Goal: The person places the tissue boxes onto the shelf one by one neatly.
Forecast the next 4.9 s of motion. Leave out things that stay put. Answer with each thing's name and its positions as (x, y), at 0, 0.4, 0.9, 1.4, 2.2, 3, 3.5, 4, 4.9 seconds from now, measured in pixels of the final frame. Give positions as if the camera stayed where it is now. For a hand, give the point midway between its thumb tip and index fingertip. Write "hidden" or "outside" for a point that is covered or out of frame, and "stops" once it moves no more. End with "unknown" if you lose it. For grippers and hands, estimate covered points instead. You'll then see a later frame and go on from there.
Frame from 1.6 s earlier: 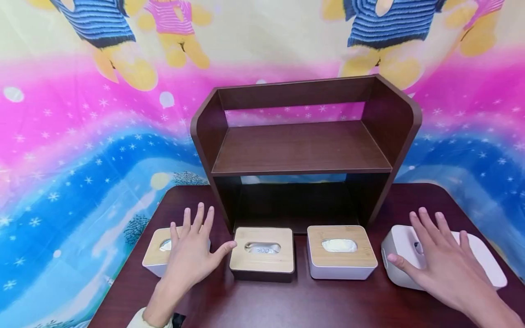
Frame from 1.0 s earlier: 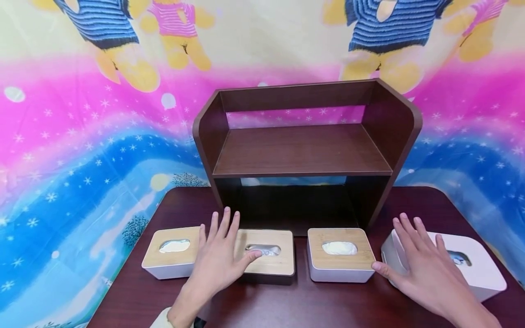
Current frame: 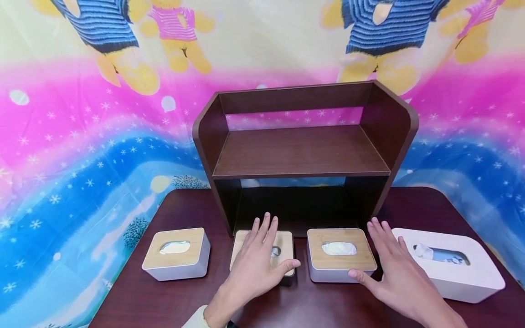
white tissue box with wooden lid: (340, 254) (340, 254) (340, 254) (340, 254) (340, 254) (341, 248) (334, 229) (331, 217) (333, 211)
left hand: (290, 239) (306, 241) (316, 247) (320, 254) (318, 259) (319, 253) (312, 232) (310, 220) (315, 213)
right hand: (360, 247) (359, 250) (360, 252) (363, 256) (371, 261) (372, 256) (364, 235) (359, 221) (363, 214)

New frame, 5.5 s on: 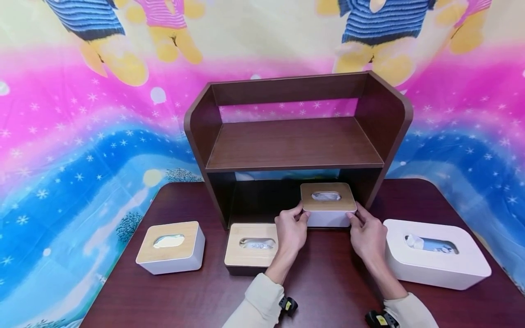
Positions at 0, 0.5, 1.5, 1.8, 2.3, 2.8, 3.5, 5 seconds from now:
dark tissue box with wooden lid: (257, 249) (257, 249) (257, 249) (257, 249) (257, 249) (257, 249) (257, 250) (262, 235)
left hand: (310, 205) (310, 206) (300, 209) (287, 212) (259, 219) (238, 233) (234, 250) (238, 242)
right hand: (357, 206) (356, 207) (341, 211) (330, 217) (308, 233) (295, 246) (285, 254) (293, 238)

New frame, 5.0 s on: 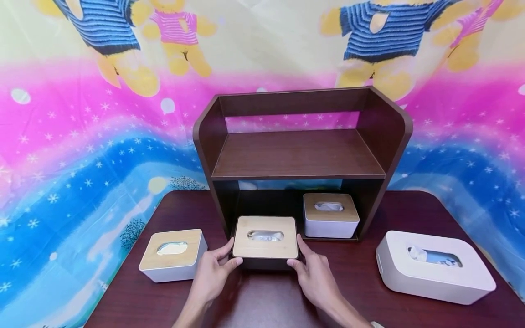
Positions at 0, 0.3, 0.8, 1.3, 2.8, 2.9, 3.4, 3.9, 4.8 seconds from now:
dark tissue box with wooden lid: (265, 242) (267, 230) (268, 217) stops
left hand: (241, 249) (242, 237) (244, 223) (244, 218) (244, 217) (244, 217) (244, 217) (244, 218) (242, 225)
right hand: (296, 246) (297, 233) (298, 220) (297, 215) (293, 215) (293, 215) (293, 216) (292, 215) (282, 222)

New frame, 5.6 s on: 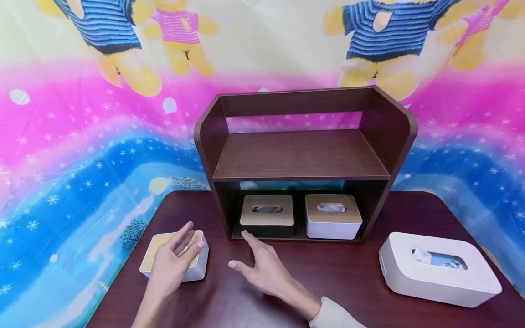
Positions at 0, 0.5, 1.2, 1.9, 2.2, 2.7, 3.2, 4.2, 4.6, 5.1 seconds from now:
white tissue box with wooden lid: (175, 256) (175, 256) (175, 256) (179, 258) (186, 259) (202, 257) (227, 252) (258, 224) (258, 210) (255, 193)
left hand: (199, 231) (155, 240) (146, 254) (159, 266) (163, 267) (177, 267) (201, 261) (231, 228) (229, 211) (224, 191)
right hand: (238, 246) (219, 251) (199, 257) (200, 259) (209, 256) (227, 255) (253, 251) (289, 228) (290, 211) (288, 192)

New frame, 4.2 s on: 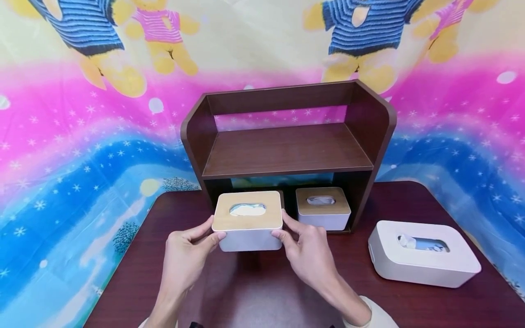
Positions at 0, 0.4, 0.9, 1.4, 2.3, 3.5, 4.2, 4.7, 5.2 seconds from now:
white tissue box with wooden lid: (248, 220) (247, 205) (243, 188) (240, 165) (240, 142) stops
left hand: (222, 224) (218, 207) (212, 188) (207, 164) (209, 139) (209, 142) (226, 184) (265, 210) (306, 221)
right hand: (278, 221) (278, 205) (274, 186) (272, 162) (267, 133) (268, 137) (291, 188) (322, 210) (367, 225)

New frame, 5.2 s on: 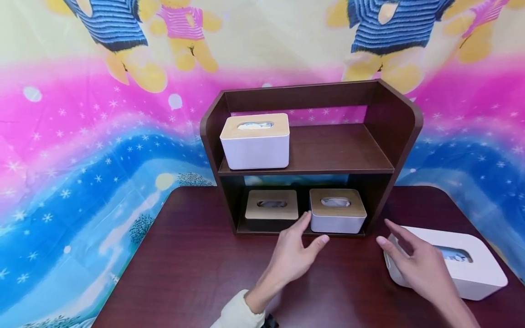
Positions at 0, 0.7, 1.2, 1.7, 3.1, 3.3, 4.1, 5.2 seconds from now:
large all-white tissue box: (445, 261) (445, 261) (445, 260) (444, 259) (437, 258) (432, 257) (383, 239) (341, 216)
left hand: (322, 223) (377, 240) (415, 257) (418, 257) (405, 260) (399, 259) (347, 237) (301, 218)
right hand: (386, 230) (455, 243) (497, 253) (502, 266) unknown

